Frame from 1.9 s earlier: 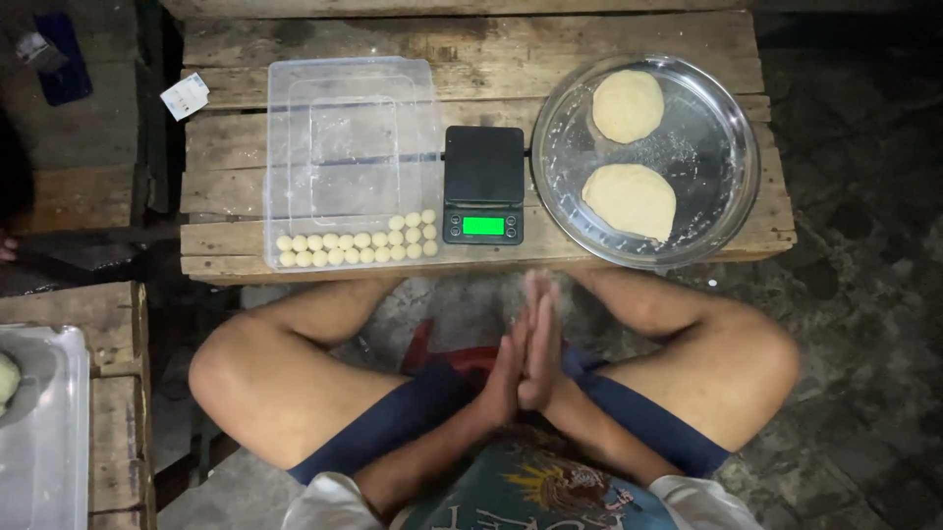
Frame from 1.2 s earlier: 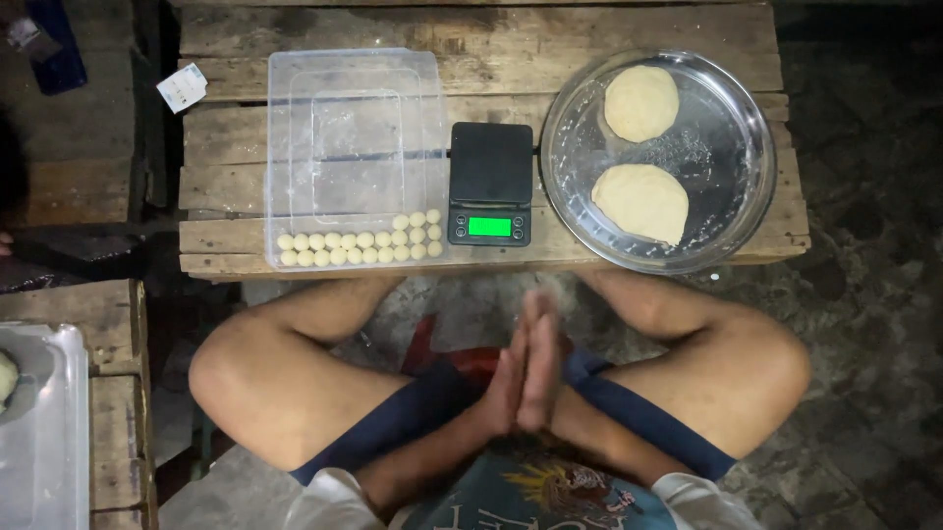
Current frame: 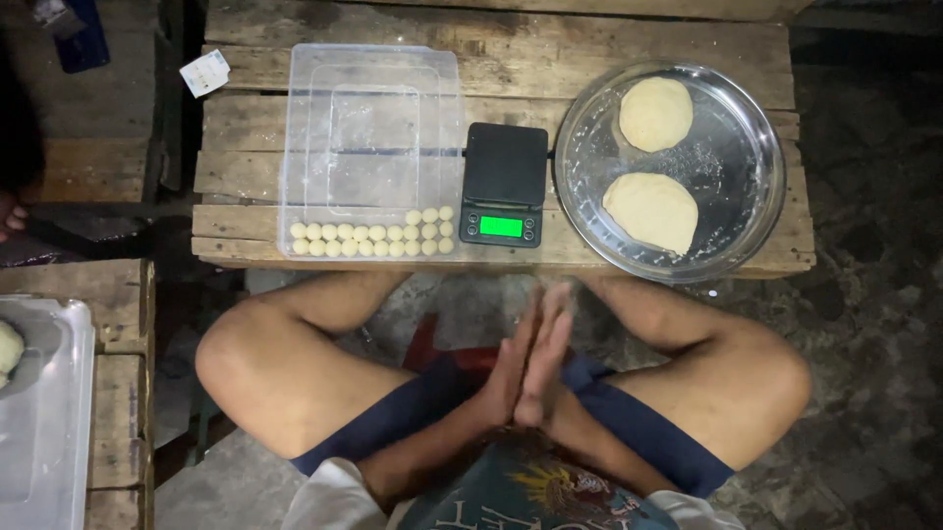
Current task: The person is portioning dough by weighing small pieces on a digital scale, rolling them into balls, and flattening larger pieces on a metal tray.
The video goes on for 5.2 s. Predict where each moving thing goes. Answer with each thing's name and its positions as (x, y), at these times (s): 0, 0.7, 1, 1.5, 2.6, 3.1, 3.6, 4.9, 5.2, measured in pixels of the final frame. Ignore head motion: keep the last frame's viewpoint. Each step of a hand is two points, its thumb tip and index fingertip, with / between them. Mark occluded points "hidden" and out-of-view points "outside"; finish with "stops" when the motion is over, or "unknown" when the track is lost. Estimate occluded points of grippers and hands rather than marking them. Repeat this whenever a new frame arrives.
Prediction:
small dough ball: hidden hidden hidden hidden (506, 335) (503, 321) (365, 220) hidden hidden
left hand: (514, 341)/(555, 314) (538, 347)/(547, 293) (513, 316)/(539, 286) (501, 308)/(519, 287) (519, 339)/(516, 335) (504, 328)/(513, 319) (375, 226)/(361, 214) (404, 236)/(395, 192) (430, 250)/(416, 208)
right hand: (529, 424)/(576, 314) (533, 370)/(563, 292) (510, 410)/(528, 333) (502, 367)/(526, 304) (462, 136)/(475, 114) (466, 137)/(475, 108) (593, 226)/(613, 198) (700, 264)/(712, 247) (692, 263)/(712, 245)

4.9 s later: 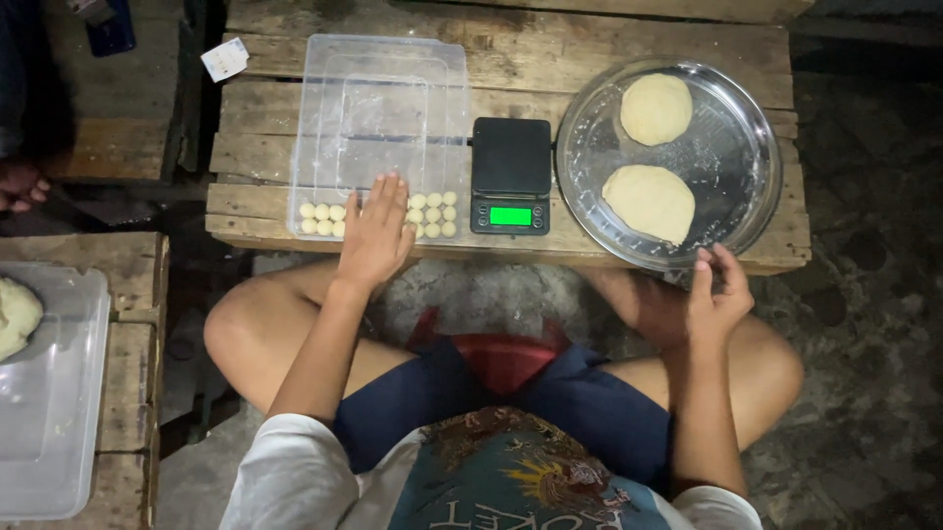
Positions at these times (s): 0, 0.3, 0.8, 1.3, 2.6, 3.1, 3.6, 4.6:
irregular piece of dough: hidden hidden hidden hidden (690, 259) (756, 242) (646, 229) (531, 276)
left hand: (410, 225)/(404, 182) (436, 240)/(423, 198) (612, 299)/(625, 271) (679, 236)/(704, 202) (664, 235)/(708, 196) (664, 229)/(707, 186) (629, 240)/(631, 222) (528, 277)/(524, 270)
right hand: (700, 263)/(712, 247) (692, 262)/(712, 245) (669, 245)/(696, 220) (672, 245)/(699, 217) (688, 260)/(691, 252) (763, 247)/(765, 237) (647, 238)/(661, 227) (542, 276)/(544, 268)

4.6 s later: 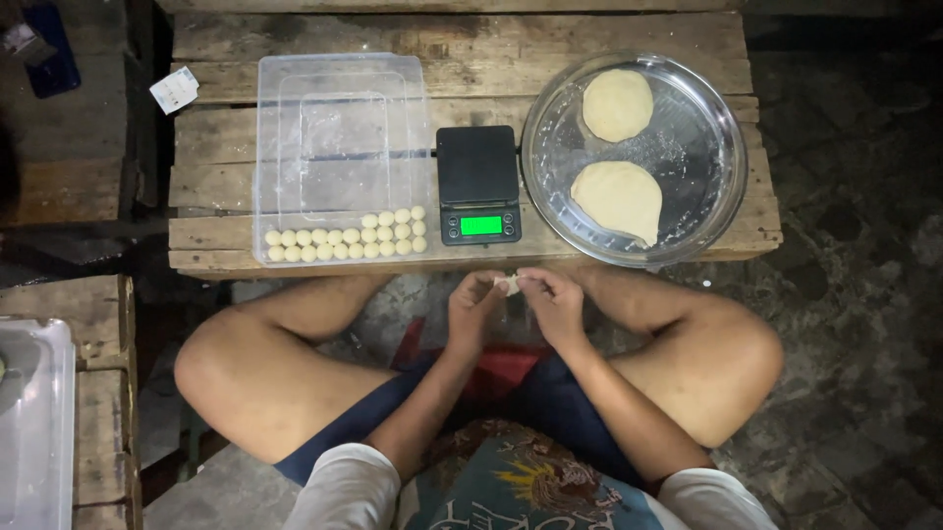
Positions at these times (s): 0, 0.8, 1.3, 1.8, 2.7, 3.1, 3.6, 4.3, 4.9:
irregular piece of dough: (508, 284) (509, 289) (507, 288) (508, 291) (473, 185) (478, 170) (472, 162) stops
left hand: (506, 286)/(502, 279) (514, 298)/(495, 269) (510, 291)/(510, 288) (514, 300)/(502, 278) (476, 186)/(473, 181) (477, 161)/(482, 153) (464, 214)/(461, 213) (425, 380)/(423, 376) (444, 346)/(431, 353)
right hand: (521, 283)/(521, 274) (520, 292)/(521, 286) (510, 291)/(510, 284) (514, 292)/(509, 285) (567, 265)/(569, 241) (558, 265)/(565, 239) (470, 274)/(482, 239) (514, 306)/(514, 285) (647, 236)/(658, 239)

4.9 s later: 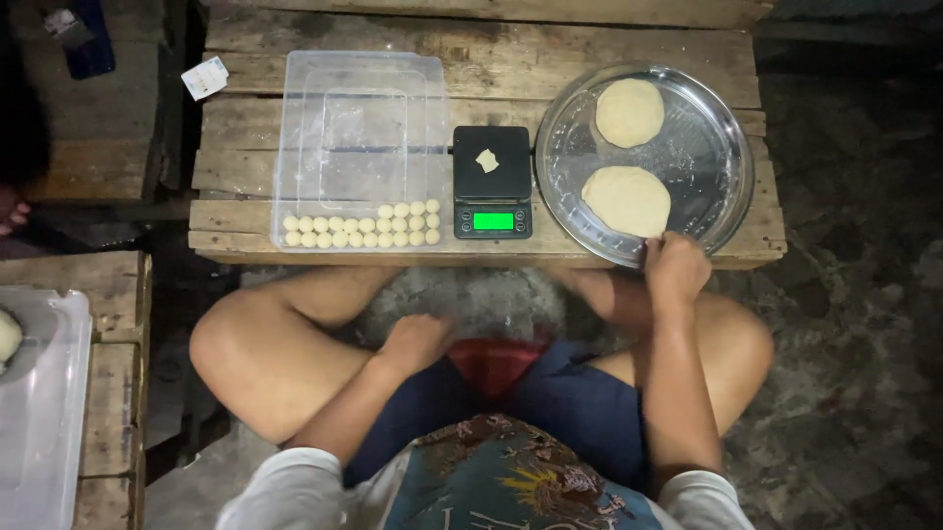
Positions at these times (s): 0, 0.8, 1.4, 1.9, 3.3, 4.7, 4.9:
tiny scrap of dough: hidden (663, 236) (660, 246) (712, 228) (457, 165) (500, 288) (505, 295)
left hand: (449, 337)/(436, 343) (628, 256)/(664, 214) (636, 251)/(664, 221) (633, 253)/(664, 212) (459, 169)/(463, 163) (516, 296)/(515, 301) (508, 299)/(512, 303)
right hand: (653, 240)/(663, 244) (659, 240)/(665, 230) (659, 252)/(665, 252) (712, 235)/(710, 228) (578, 256)/(603, 222) (512, 294)/(512, 286) (508, 293)/(508, 287)

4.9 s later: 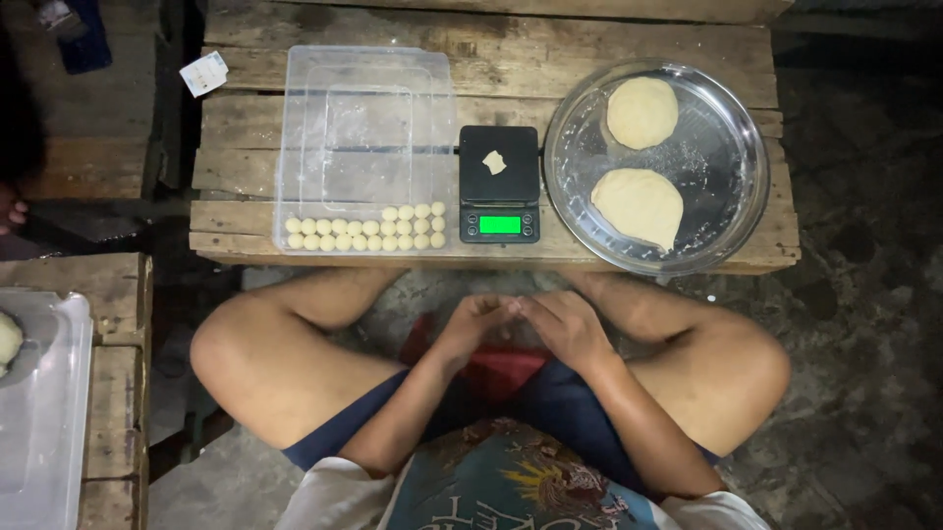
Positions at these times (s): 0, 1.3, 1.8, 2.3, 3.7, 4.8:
left hand: (514, 307)/(518, 310) (509, 309)/(512, 304) (514, 298)/(522, 304) (497, 284)/(523, 292) (519, 302)/(526, 302) (514, 303)/(516, 295)
right hand: (517, 305)/(516, 299) (512, 158)/(512, 156) (509, 304)/(505, 293) (632, 234)/(624, 233) (640, 212)/(647, 204) (680, 244)/(688, 248)

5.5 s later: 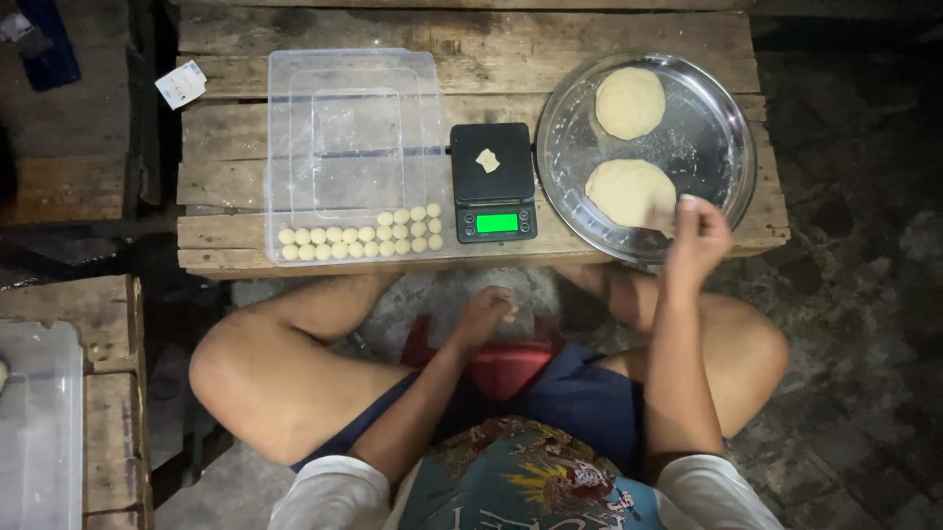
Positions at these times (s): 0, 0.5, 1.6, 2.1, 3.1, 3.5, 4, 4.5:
left hand: (513, 304)/(512, 294) (518, 309)/(513, 292) (519, 317)/(520, 301) (520, 325)/(518, 310) (524, 329)/(521, 310) (480, 268)/(522, 280) (518, 377)/(524, 299) (502, 335)/(530, 292)
right hand: (687, 201)/(689, 200) (503, 167)/(503, 165) (557, 157)/(558, 163) (751, 504)/outside (487, 170)/(478, 153) (514, 233)/(514, 222) (501, 321)/(512, 284) (517, 443)/(508, 336)

